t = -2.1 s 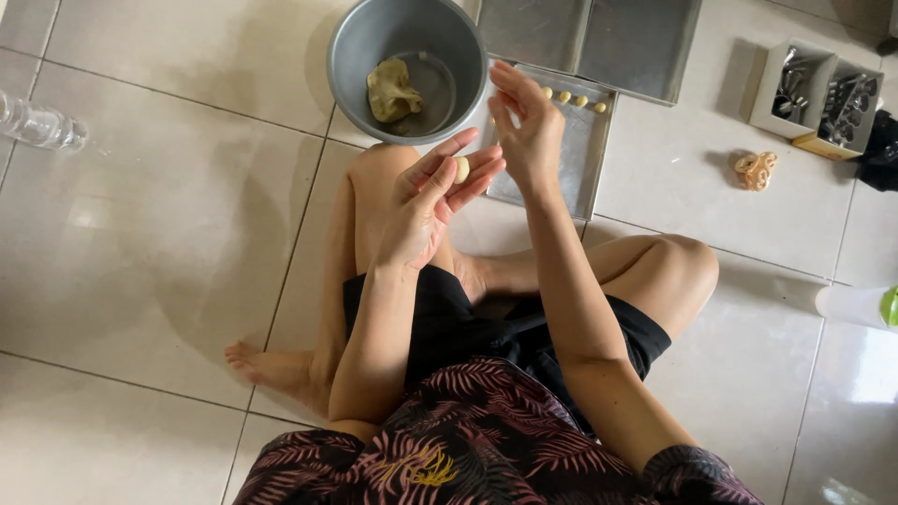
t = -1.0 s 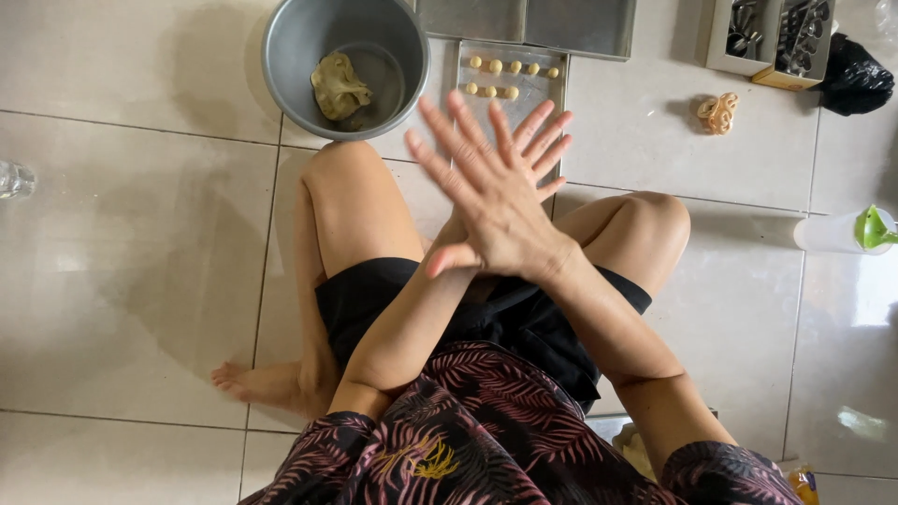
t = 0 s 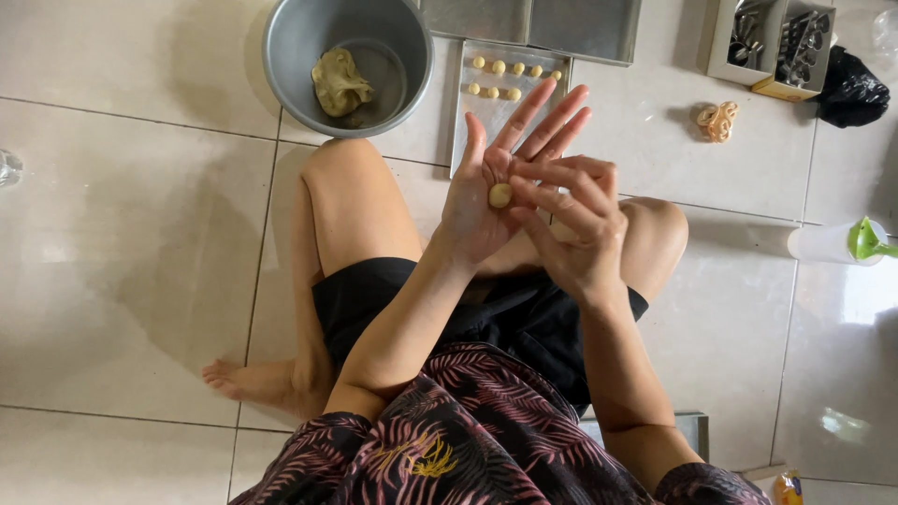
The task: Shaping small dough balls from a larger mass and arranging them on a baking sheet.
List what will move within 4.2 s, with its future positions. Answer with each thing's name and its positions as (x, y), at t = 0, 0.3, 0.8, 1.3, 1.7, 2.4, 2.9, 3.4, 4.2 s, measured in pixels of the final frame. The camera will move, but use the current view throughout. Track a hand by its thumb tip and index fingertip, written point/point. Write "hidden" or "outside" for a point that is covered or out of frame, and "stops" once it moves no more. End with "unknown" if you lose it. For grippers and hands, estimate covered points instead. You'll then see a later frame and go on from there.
small dough ball: (500, 195) (498, 188) (527, 156) (539, 103) (529, 94) (537, 97) stops
left hand: (465, 114)/(548, 82) (455, 114)/(547, 85) (415, 131)/(483, 105) (352, 138)/(402, 111) (347, 137)/(397, 104) (341, 95)/(339, 53) (345, 95)/(349, 84) (344, 100)/(346, 83) (482, 143)/(498, 124)
right hand: (512, 208)/(514, 186) (500, 206)/(501, 180) (521, 172)/(535, 139) (537, 107)/(536, 90) (529, 106)/(529, 80) (355, 119)/(338, 82) (358, 93)/(359, 93) (359, 106)/(361, 104) (502, 157)/(530, 132)

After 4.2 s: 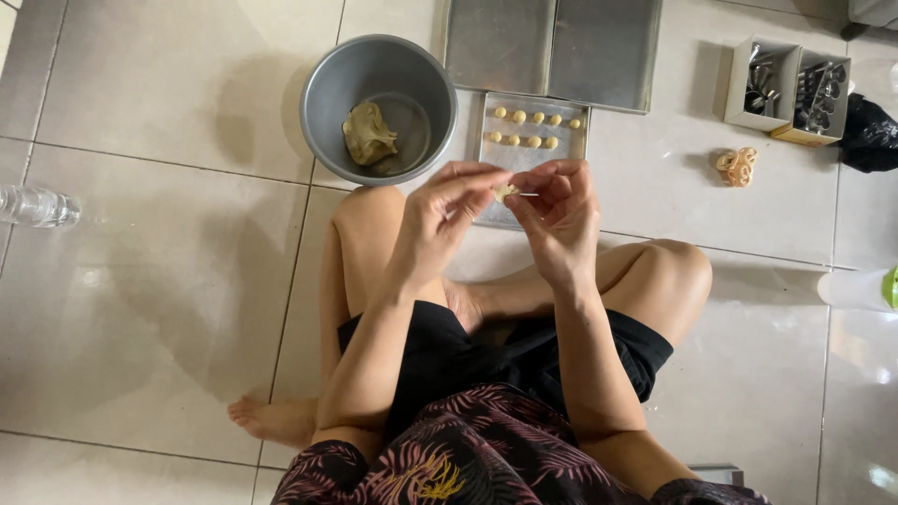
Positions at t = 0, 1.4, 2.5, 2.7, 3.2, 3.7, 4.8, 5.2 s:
small dough ball: (504, 191) (544, 242) (542, 236) (549, 246) (560, 246) (553, 239) (563, 231) (525, 235)
left hand: (490, 185)/(504, 168) (540, 243)/(534, 233) (542, 245)/(533, 237) (547, 252)/(542, 246) (555, 253)/(549, 249) (550, 248)/(537, 240) (564, 243)/(552, 222) (493, 184)/(585, 164)
right hand: (508, 196)/(533, 174) (556, 228)/(552, 229) (544, 247)/(553, 228) (558, 246)/(559, 236) (557, 255)/(578, 243) (558, 243)/(570, 236) (566, 238)/(574, 228) (521, 248)/(529, 245)

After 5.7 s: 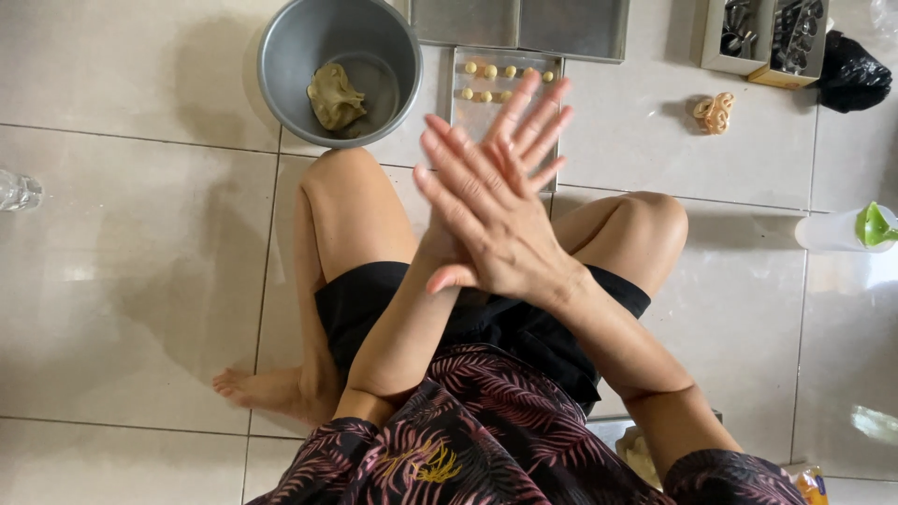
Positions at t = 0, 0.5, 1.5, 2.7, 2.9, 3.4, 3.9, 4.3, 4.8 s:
small dough ball: hidden hidden (508, 197) (508, 190) (507, 193) (582, 124) (547, 107) (549, 105) (552, 102)
left hand: (423, 146)/(532, 83) (455, 140)/(550, 100) (470, 121)/(559, 87) (466, 129)/(546, 116) (461, 129)/(551, 111) (311, 144)/(361, 109) (282, 151)/(329, 110) (280, 150)/(326, 111) (297, 125)/(314, 99)
right hand: (437, 285)/(434, 150) (471, 236)/(509, 90) (506, 214)/(512, 192) (516, 214)/(523, 192) (504, 217)/(514, 188) (578, 134)/(586, 119) (548, 118)/(548, 98) (548, 112)/(551, 98) (541, 110)/(546, 84)

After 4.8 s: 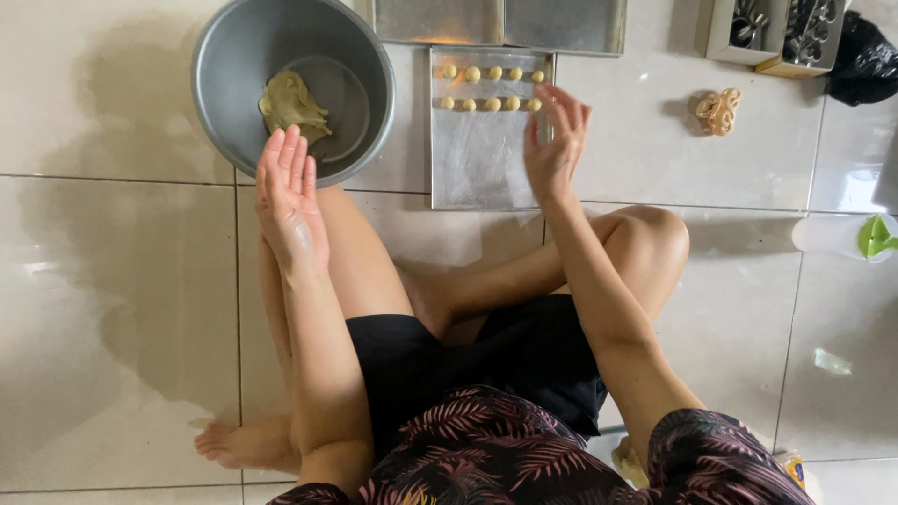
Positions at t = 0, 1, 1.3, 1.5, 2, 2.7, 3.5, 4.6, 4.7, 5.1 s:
small dough ball: hidden hidden hidden hidden (413, 199) (531, 223) (526, 225) (481, 218) hidden hidden
left hand: (264, 160)/(280, 128) (306, 122)/(308, 87) (305, 113)/(310, 113) (309, 113)/(313, 113) (317, 131)/(322, 109) (532, 238)/(523, 227) (530, 235)/(513, 213) (467, 157)/(536, 144) (462, 174)/(560, 160) (415, 156)/(511, 93)
right hand: (524, 115)/(528, 89) (320, 112)/(316, 109) (328, 124)/(323, 116) (333, 133)/(329, 131) (419, 193)/(414, 192) (528, 227)/(542, 222) (531, 237)/(542, 227) (537, 222)/(539, 157) (443, 299)/(436, 149) (429, 287)/(400, 112)

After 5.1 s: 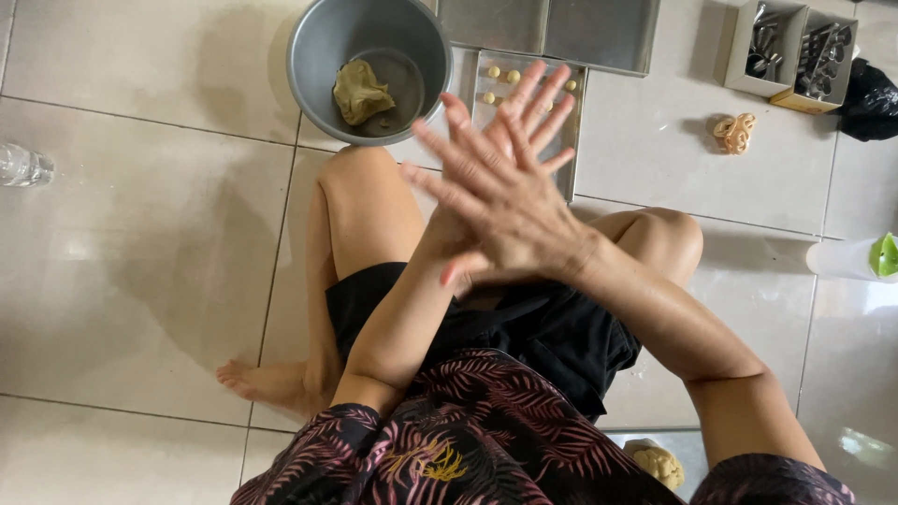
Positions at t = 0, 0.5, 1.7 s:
left hand: (452, 121)/(545, 74) (422, 137)/(516, 96) (421, 208)/(492, 112)
right hand: (451, 237)/(445, 77) (441, 277)/(412, 148) (458, 217)/(443, 101)

